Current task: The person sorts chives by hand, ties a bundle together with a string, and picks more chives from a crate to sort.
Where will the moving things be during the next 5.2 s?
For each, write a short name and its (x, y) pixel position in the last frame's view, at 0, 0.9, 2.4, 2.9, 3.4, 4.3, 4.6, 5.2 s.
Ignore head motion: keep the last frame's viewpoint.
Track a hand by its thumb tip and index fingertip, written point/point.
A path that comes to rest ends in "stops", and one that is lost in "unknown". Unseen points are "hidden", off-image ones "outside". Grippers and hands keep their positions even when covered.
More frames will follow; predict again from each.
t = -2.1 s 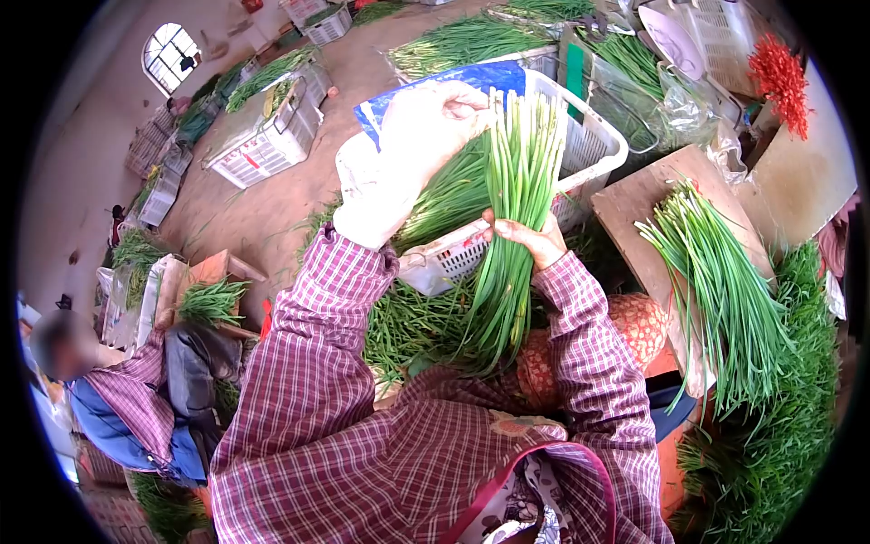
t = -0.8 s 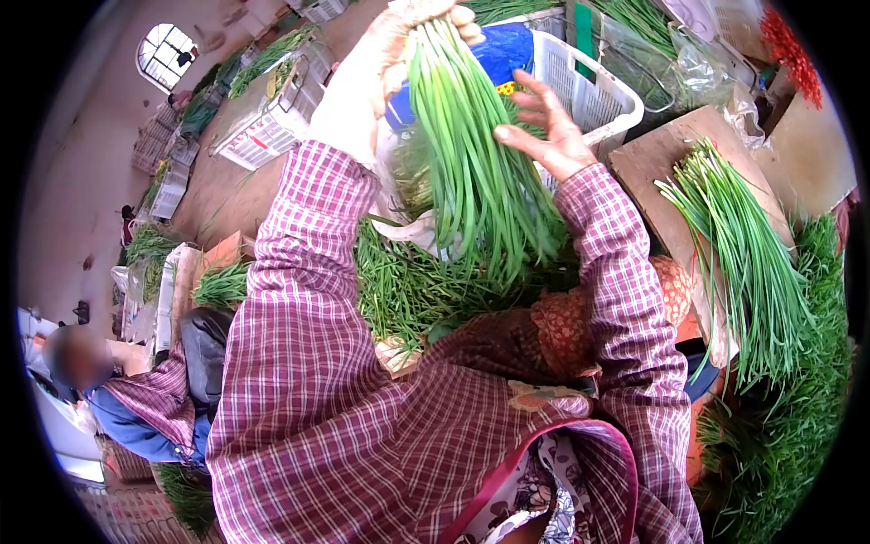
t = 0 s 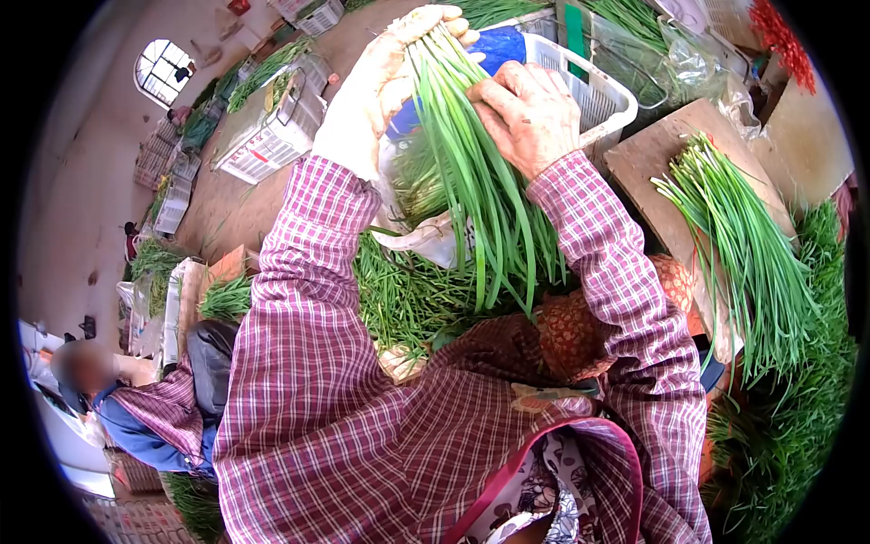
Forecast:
bunch of green chives: (473, 152) (430, 117) (436, 141) (429, 144) (413, 155) (415, 155) (416, 150) (423, 157)
left hand: (429, 13)/(449, 13) (314, 7)/(332, 5) (303, 33)/(315, 40) (299, 37)/(318, 37) (353, 49)/(368, 52) (254, 59)/(269, 69) (258, 68)/(277, 74) (298, 32)/(320, 31)
right hand: (479, 106)/(479, 99) (519, 145)/(519, 138) (548, 153)/(550, 152) (506, 144)/(512, 144) (563, 98)/(565, 99) (520, 171)/(517, 173) (502, 187)/(497, 186) (544, 153)/(551, 153)

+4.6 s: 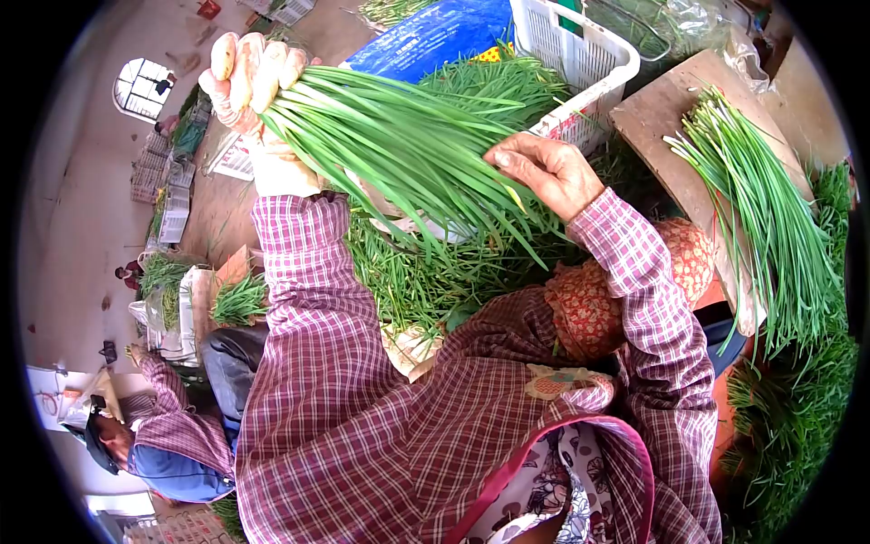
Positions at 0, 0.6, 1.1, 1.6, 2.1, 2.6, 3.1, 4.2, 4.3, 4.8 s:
bunch of green chives: (391, 136) (403, 139) (349, 70) (492, 197) (488, 195) (367, 95) (386, 97) (406, 77) stops
left hand: (194, 85)/(218, 85) (239, 31)/(263, 24) (548, 95)/(557, 72) (614, 266)/(622, 251) (615, 268)/(621, 250) (189, 73)/(197, 78) (183, 47)/(196, 65) (218, 31)/(220, 26) (220, 27)/(224, 23) (212, 31)/(224, 37)
right hand: (498, 162)/(493, 160) (543, 117)/(551, 116) (610, 123)/(613, 117) (616, 167)/(615, 158) (609, 164)/(610, 157) (624, 142)/(621, 142) (660, 108)/(648, 89) (618, 107)/(600, 121) (579, 142)/(573, 158) (535, 138)/(543, 145)

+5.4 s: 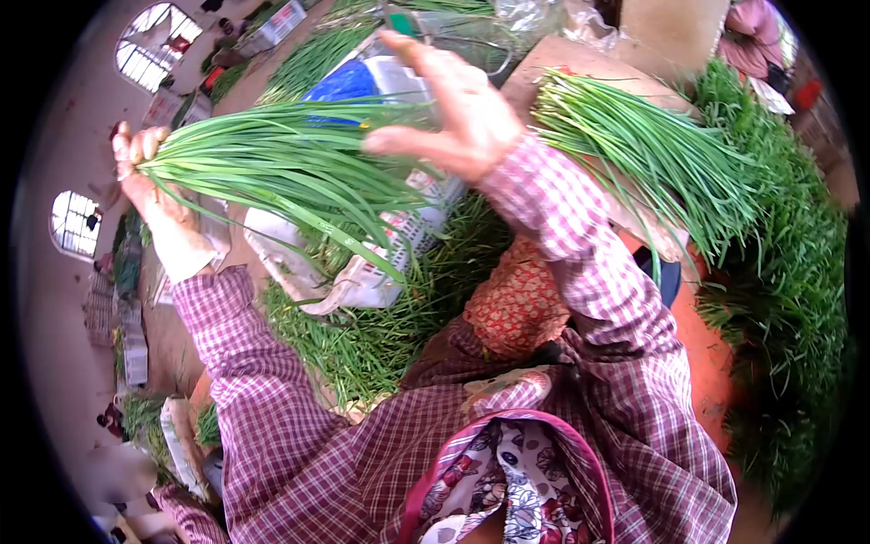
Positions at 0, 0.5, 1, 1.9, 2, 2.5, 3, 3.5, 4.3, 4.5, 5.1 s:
bunch of green chives: (288, 160) outside (617, 111) (653, 140) (650, 140) (671, 156) (670, 151) (650, 136) (667, 138) (669, 137) (660, 137)
red string: hidden hidden hidden (596, 181) (596, 181) (605, 187) (627, 136) (618, 125) (595, 144) stops
left hand: (119, 141)/(129, 131) outside (555, 41)/(559, 48) (591, 155)/(630, 86) (593, 151)/(629, 86) (603, 147)/(636, 87) (604, 145)/(635, 89) (608, 145)/(618, 94) (578, 77)/(567, 72) (597, 82)/(591, 81) (603, 101)/(597, 97)
right hand: (374, 144)/(398, 36) outside (621, 122)/(615, 78) (666, 159)/(658, 105) (680, 165)/(676, 111) (611, 213)/(613, 209) (646, 118)/(648, 119) (628, 95)/(630, 94) (627, 106)/(631, 109) (627, 109)/(631, 111) (612, 105)/(622, 109)

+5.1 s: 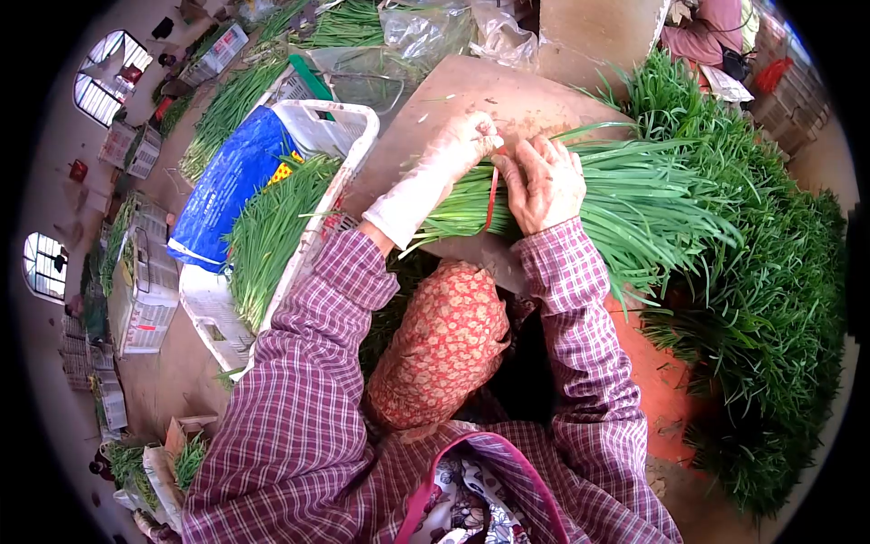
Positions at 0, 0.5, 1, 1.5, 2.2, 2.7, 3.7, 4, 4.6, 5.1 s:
bunch of green chives: (564, 193) (552, 199) (548, 201) (548, 200) (549, 201) (554, 199) (514, 191) (498, 194) (496, 194) (483, 203)
red string: (492, 193) (503, 200) (507, 204) (506, 203) (501, 207) (503, 195) (475, 164) (476, 174) (506, 148) (479, 150)
left hand: (501, 143)/(494, 139) (492, 160)/(495, 150) (488, 167)/(498, 128) (483, 168)/(499, 118) (502, 211)/(492, 126) (504, 211)/(488, 121) (454, 195)/(463, 176) (470, 136)/(462, 107) (480, 152)/(475, 155) (464, 158)/(460, 158)
right hand: (498, 161)/(514, 162) (489, 170)/(505, 170) (494, 176)/(510, 174) (491, 175)/(509, 173) (486, 169)/(511, 166) (491, 168)/(503, 166) (470, 89)/(481, 89) (475, 106)/(478, 105) (495, 106)/(503, 105) (461, 134)/(471, 135)

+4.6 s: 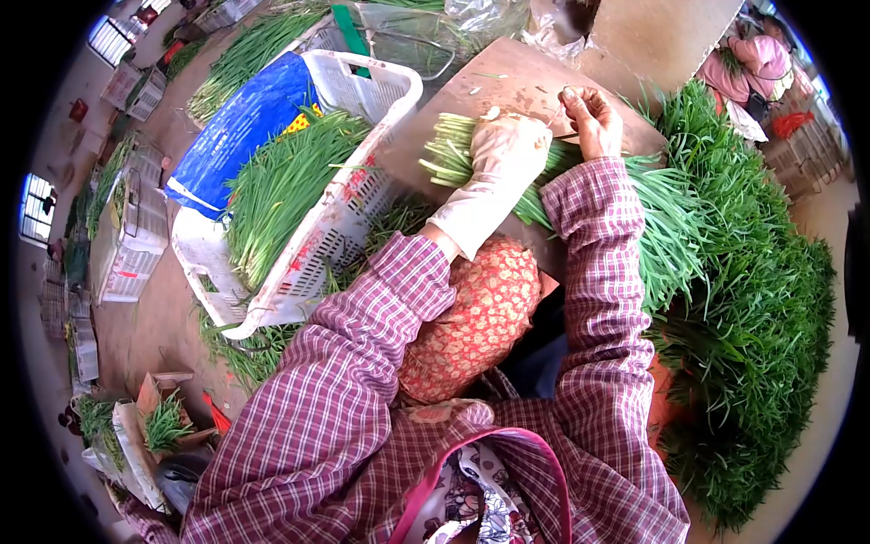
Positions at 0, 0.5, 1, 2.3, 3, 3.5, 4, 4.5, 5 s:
bunch of green chives: (557, 177) (544, 182) (547, 184) (518, 108) (443, 9) (513, 39) (517, 41) (511, 48) (517, 57)
red string: (561, 136) (537, 133) (526, 164) (542, 107) (492, 66) (514, 127) (517, 128) (517, 129) (525, 129)
left hand: (545, 134)/(537, 136) (529, 136)/(524, 136) (461, 146)/(441, 145) (299, 198)/(370, 212) outside (428, 59)/outside (457, 90)/(459, 114) (461, 90)/(468, 97) (489, 134)/(447, 54)
right hand: (565, 96)/(570, 97) (533, 113)/(537, 117) (550, 112)/(539, 118) (601, 26)/(580, 21) (557, 4)/(542, 6) (566, 89)/(561, 93) (566, 87)/(558, 91) (550, 84)/(543, 83) (562, 91)/(554, 92)

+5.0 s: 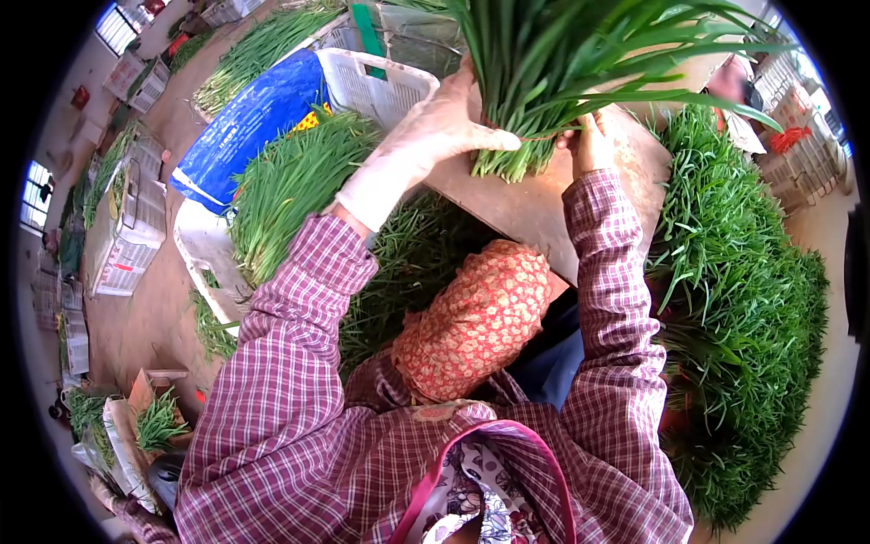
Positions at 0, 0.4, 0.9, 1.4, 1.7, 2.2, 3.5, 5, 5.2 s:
bunch of green chives: (544, 68) (547, 61) (572, 114) (564, 173) (566, 177) (556, 175) (564, 176) (551, 168) (553, 165)
red string: (541, 137) (547, 105) (539, 126) (528, 177) (528, 184) (528, 184) (526, 173) (524, 161) (524, 157)
left hand: (515, 139)/(475, 61) (566, 76)/(558, 27) (596, 92)/(599, 76) (511, 200)/(497, 106) (492, 227)/(492, 118) (487, 229)/(495, 126) (488, 153)/(488, 145) (391, 90)/(399, 72) (411, 105)/(399, 74)
right hand: (579, 103)/(571, 103) (602, 81)/(590, 75) (596, 146)/(587, 140) (570, 187)/(561, 190) (566, 157)/(574, 147) (562, 136)/(567, 129) (546, 192)/(547, 187) (525, 157)/(525, 147) (524, 153)/(523, 143)

